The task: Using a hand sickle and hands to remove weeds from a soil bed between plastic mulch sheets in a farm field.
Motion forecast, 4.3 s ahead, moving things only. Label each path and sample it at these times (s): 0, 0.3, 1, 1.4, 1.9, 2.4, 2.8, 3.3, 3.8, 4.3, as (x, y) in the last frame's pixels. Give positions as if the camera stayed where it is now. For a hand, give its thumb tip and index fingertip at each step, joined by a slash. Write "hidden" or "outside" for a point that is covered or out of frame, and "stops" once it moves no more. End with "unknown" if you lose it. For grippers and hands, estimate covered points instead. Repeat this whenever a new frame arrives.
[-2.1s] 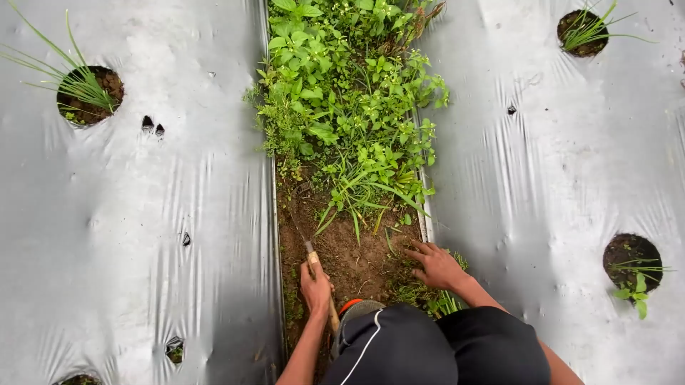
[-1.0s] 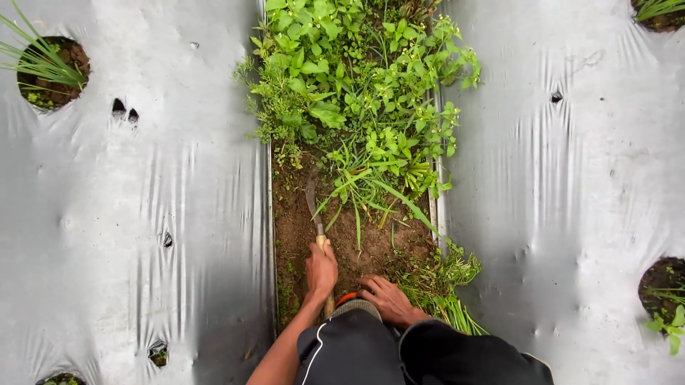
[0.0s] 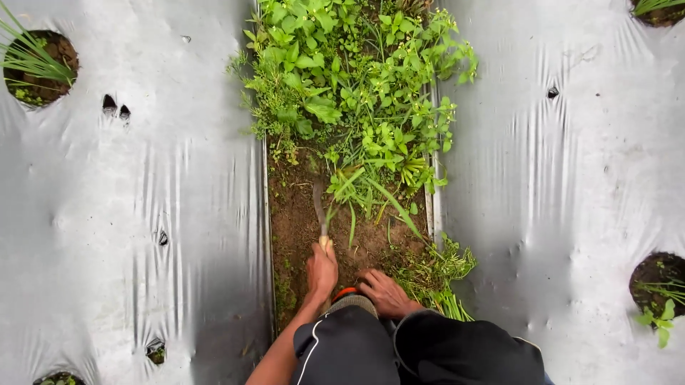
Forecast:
hand sickle with wooden handle: (323, 227) (321, 219) (320, 228) (322, 246) (315, 261) (328, 221) (324, 209) (339, 239) (322, 229) (343, 250)
long-bladed grass clump: (362, 192) (352, 207) (359, 228) (381, 227) (408, 249) (427, 289) (433, 294) (434, 299) (440, 302) (448, 299)
left hand: (330, 246)/(326, 251) (328, 240)/(326, 243) (325, 246)/(326, 251) (328, 267)/(317, 269) (320, 279)/(314, 287) (331, 242)/(330, 248) (332, 227)/(327, 235) (345, 259)/(333, 265) (333, 248)/(329, 255) (343, 267)/(330, 270)
right hand: (354, 300)/(358, 286) (352, 310)/(356, 289) (353, 301)/(358, 293) (343, 242)/(343, 215) (401, 246)/(400, 243) (399, 283)/(404, 284) (399, 284)/(404, 285) (403, 285)/(404, 284) (417, 281)/(420, 283) (390, 293)/(393, 275)

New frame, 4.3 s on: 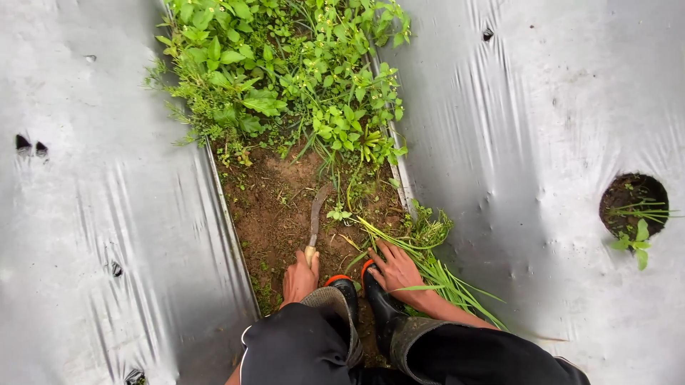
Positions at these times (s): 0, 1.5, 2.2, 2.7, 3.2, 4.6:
hand sickle with wooden handle: (314, 237) (282, 251) (286, 261) (290, 256) (276, 212) (288, 200)
left hand: (316, 254)/(306, 260) (292, 269)/(286, 272) (299, 279)/(291, 284) (304, 275)/(298, 280) (291, 231)/(288, 235) (303, 222)/(299, 225)

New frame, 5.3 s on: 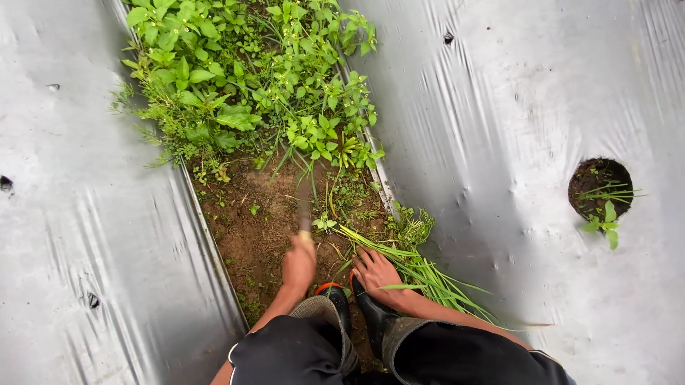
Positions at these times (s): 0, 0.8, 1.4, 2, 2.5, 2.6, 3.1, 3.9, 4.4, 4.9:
hand sickle with wooden handle: (305, 222) (279, 214) (294, 215) (298, 217) (317, 227) (318, 222) (318, 223) (315, 246) (310, 251) (267, 231)
small pale broadleaf sprig: (324, 222) (324, 222) (324, 222) (324, 222) (324, 222) (324, 222) (324, 222) (324, 222) (324, 222) (331, 246)
left hand: (313, 245)/(306, 246) (288, 233)/(285, 237) (299, 236)/(295, 238) (302, 239)/(299, 241) (324, 249)/(317, 253) (322, 244)/(316, 249) (324, 242)/(317, 249) (316, 268)/(305, 271) (291, 246)/(284, 256) (278, 245)/(275, 253)
right hand: (353, 272)/(354, 258) (358, 266)/(359, 253) (359, 266)/(361, 253) (359, 264)/(361, 252) (367, 199)/(373, 184) (372, 191)/(377, 183) (365, 197)/(370, 193) (367, 240)/(375, 224) (384, 255)/(387, 253) (346, 260)/(328, 242)

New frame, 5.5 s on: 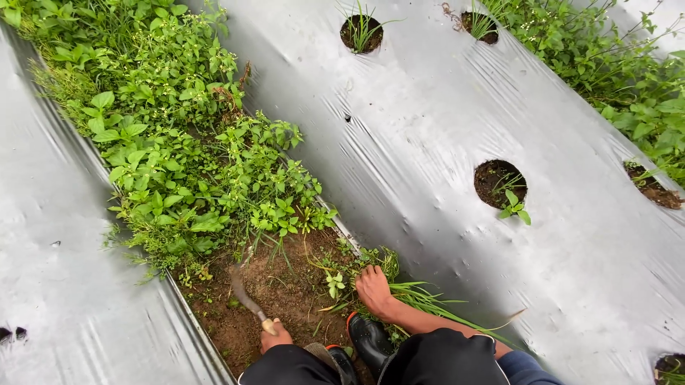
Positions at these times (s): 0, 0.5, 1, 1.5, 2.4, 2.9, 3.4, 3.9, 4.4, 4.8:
hand sickle with wooden handle: (260, 313) (261, 313) (297, 307) (309, 313) (262, 314) (264, 308) (276, 310) (294, 309) (284, 310) (275, 305)
left hand: (274, 319)/(274, 333) (275, 317)/(274, 332) (307, 322)/(299, 327) (313, 331)/(302, 333) (277, 318)/(277, 330) (280, 316)/(278, 325) (292, 318)/(287, 328) (306, 324)/(300, 332) (297, 322)/(290, 329) (291, 315)/(285, 322)

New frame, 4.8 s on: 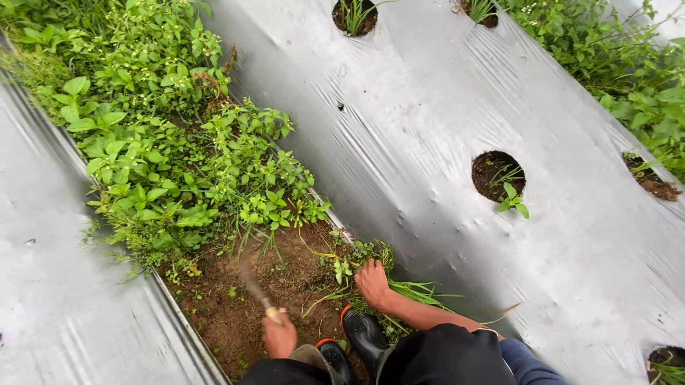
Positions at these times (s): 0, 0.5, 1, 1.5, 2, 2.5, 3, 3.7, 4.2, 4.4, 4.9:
hand sickle with wooden handle: (265, 302) (283, 304) (308, 307) (274, 306) (248, 298) (237, 290) (239, 282) (234, 250) (224, 273) (231, 252) (243, 274)
small pale broadleaf sprig: (341, 269) (341, 269) (341, 269) (318, 267) hidden hidden hidden hidden hidden hidden hidden
left hand: (282, 312)/(276, 319) (294, 315)/(287, 328) (313, 325)/(303, 332) (281, 323)/(275, 327) (257, 310)/(258, 318) (245, 297)/(256, 315) (249, 293)/(252, 301) (242, 259)/(243, 265) (238, 282)/(238, 288) (242, 261)/(241, 268) (253, 283)/(251, 293)
right hand: (362, 280)/(367, 273) (364, 278)/(367, 271) (378, 273)/(380, 282) (328, 293)/(319, 288) (340, 287)/(337, 279) (293, 239)/(274, 221) (336, 194)/(334, 183) (346, 212)/(345, 201) (358, 208)/(358, 200) stops

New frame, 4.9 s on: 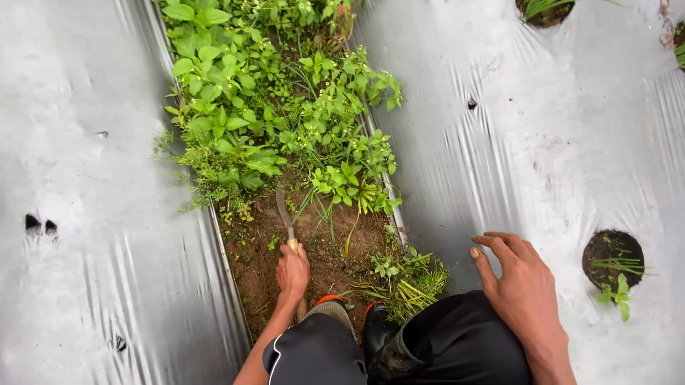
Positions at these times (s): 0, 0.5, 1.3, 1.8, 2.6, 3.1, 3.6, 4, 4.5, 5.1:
hand sickle with wooden handle: (291, 232) (295, 232) (298, 238) (296, 221) (271, 227) (271, 223) (309, 238) (306, 234) (276, 224) (303, 231)
leafy weed tuft with thin blades: (319, 184) (319, 184) (325, 199) (323, 193) (332, 213) (384, 266) (380, 260) stops
left hand: (299, 246)/(293, 254) (302, 247)/(300, 252) (306, 255)/(304, 260) (306, 239)/(298, 242) (280, 243)/(280, 248) (285, 238)/(283, 243) (321, 258)/(306, 255) (312, 253)/(307, 257) (293, 239)/(288, 245) (307, 249)/(302, 253)
right hand: (476, 253)/(474, 242) (474, 252)/(473, 240) (482, 262)/(481, 247) (429, 235)/(428, 226) (372, 237)/(378, 243) (365, 294)/(363, 286) (380, 284)/(382, 279) stops

